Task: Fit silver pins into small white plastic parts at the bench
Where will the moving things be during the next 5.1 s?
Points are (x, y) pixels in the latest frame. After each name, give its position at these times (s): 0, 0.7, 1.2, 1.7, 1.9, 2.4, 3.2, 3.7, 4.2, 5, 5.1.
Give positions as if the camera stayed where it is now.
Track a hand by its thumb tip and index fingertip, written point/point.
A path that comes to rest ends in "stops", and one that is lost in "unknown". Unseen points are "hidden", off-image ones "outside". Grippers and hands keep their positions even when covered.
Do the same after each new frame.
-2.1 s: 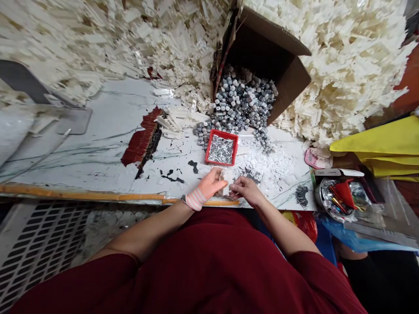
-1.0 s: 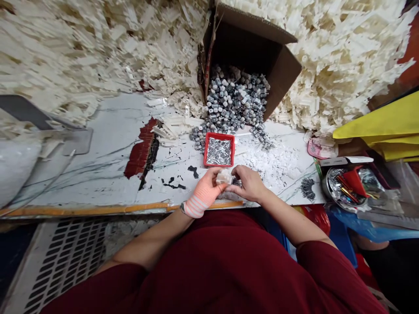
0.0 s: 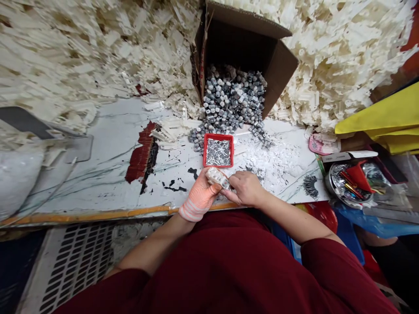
white plastic part: (218, 178) (220, 177) (198, 198) hidden hidden hidden hidden hidden hidden hidden hidden
white plastic part: hidden hidden hidden (252, 146) (225, 182) (209, 192) (208, 193) (205, 194) (208, 193) (210, 194) (212, 193)
left hand: (221, 184)/(216, 173) (223, 182)/(218, 172) (197, 205)/(203, 192) (209, 187)/(211, 184) (223, 176)/(223, 174) (213, 187)/(212, 180) (214, 188)/(213, 182) (211, 187)/(211, 183) (216, 186)/(215, 183) (218, 188)/(217, 186) (220, 188)/(218, 185)
right hand: (220, 193)/(230, 188) (215, 193)/(222, 177) (226, 179)/(228, 176) (246, 148)/(246, 149) (226, 185)/(228, 184) (251, 172)/(249, 170) (245, 187)/(238, 181) (219, 151)/(219, 151) (238, 156)/(237, 155) (243, 185)/(238, 183) (245, 173)/(242, 171)

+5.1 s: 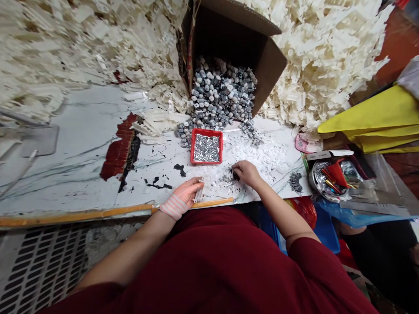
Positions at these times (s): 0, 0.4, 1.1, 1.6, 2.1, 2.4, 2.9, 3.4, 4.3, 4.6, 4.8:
white plastic part: (199, 190) (201, 191) (210, 187) (186, 186) (198, 191) (214, 188) (213, 197) (207, 194) (203, 191) stops
left hand: (207, 184)/(206, 182) (210, 184)/(208, 183) (216, 181)/(212, 179) (189, 179)/(187, 177) (205, 183)/(202, 182) (217, 181)/(210, 179) (217, 191)/(209, 188) (212, 187)/(206, 184) stops
right hand: (234, 170)/(231, 168) (225, 161)/(223, 159) (229, 164)/(226, 164) (228, 184)/(226, 183) (221, 184)/(218, 184) (220, 174)/(220, 176) (217, 188)/(218, 189) (242, 174)/(237, 170) (240, 164)/(234, 162) (232, 168)/(227, 167) (231, 169)/(224, 169)

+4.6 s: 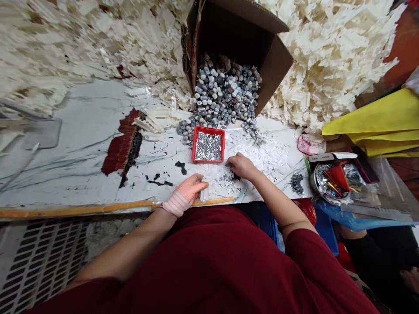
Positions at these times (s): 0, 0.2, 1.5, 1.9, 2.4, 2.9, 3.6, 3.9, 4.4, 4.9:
white plastic part: (204, 189) (205, 189) (216, 191) (209, 190) (204, 189) (212, 185) (214, 188) (215, 188) (218, 188) (220, 186)
left hand: (210, 183)/(205, 179) (211, 184)/(206, 180) (218, 187)/(211, 184) (213, 184)/(212, 179) (209, 181)/(206, 179) (214, 180)/(210, 180) (219, 182)/(214, 181) (221, 182)/(215, 180) stops
right hand: (233, 167)/(228, 166) (232, 168)/(225, 167) (218, 180)/(218, 178) (244, 160)/(242, 161) (225, 167)/(224, 167) (219, 176)/(219, 178) (244, 170)/(240, 168) (243, 173)/(240, 171) (223, 175)/(225, 178) (225, 170)/(227, 174)

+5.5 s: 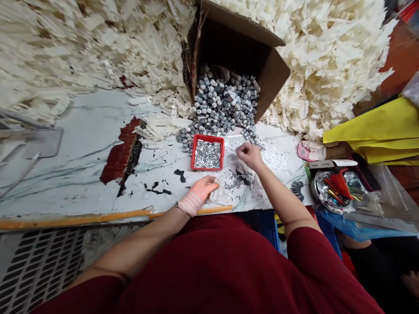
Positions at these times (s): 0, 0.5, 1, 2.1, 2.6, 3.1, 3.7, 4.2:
white plastic part: (217, 191) (218, 191) (214, 197) (209, 180) (210, 189) (209, 190) (208, 191) (210, 183)
left hand: (219, 185)/(218, 183) (219, 188)/(221, 181) (218, 193)/(216, 188) (216, 178)/(211, 174) (218, 183)/(216, 178) unknown
right hand: (237, 153)/(236, 154) (220, 181)/(218, 177) (252, 138)/(250, 136) (217, 181)/(214, 180) (255, 154)/(254, 154) (260, 114)/(261, 103) (268, 135)/(266, 132) (249, 153)/(249, 156)

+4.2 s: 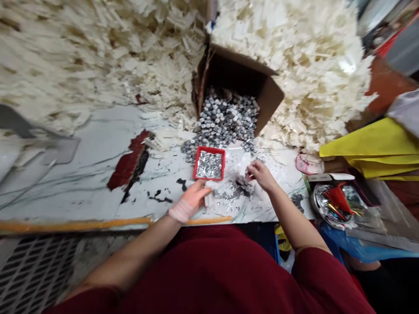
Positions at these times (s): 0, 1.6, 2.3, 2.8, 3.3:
left hand: (211, 188)/(210, 188) (213, 198)/(210, 190) (216, 195)/(213, 186) (207, 192)/(207, 183) (206, 197)/(209, 187)
right hand: (248, 165)/(248, 168) (214, 201)/(221, 200) (211, 195)/(219, 197) (207, 204)/(216, 192) (200, 213)/(206, 201)

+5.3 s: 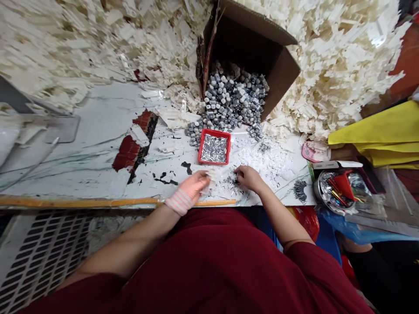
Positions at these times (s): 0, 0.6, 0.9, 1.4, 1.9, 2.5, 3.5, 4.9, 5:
white plastic part: hidden (219, 187) (216, 194) (216, 193) (218, 194) (216, 192) (218, 192) (210, 188) (211, 187)
right hand: (240, 175)/(236, 172) (224, 176)/(222, 176) (221, 182)/(221, 183) (223, 181)/(222, 183) (221, 183)/(220, 184) (236, 168)/(234, 166) (223, 182)/(223, 184) (226, 178)/(225, 179) (226, 177)/(224, 178)

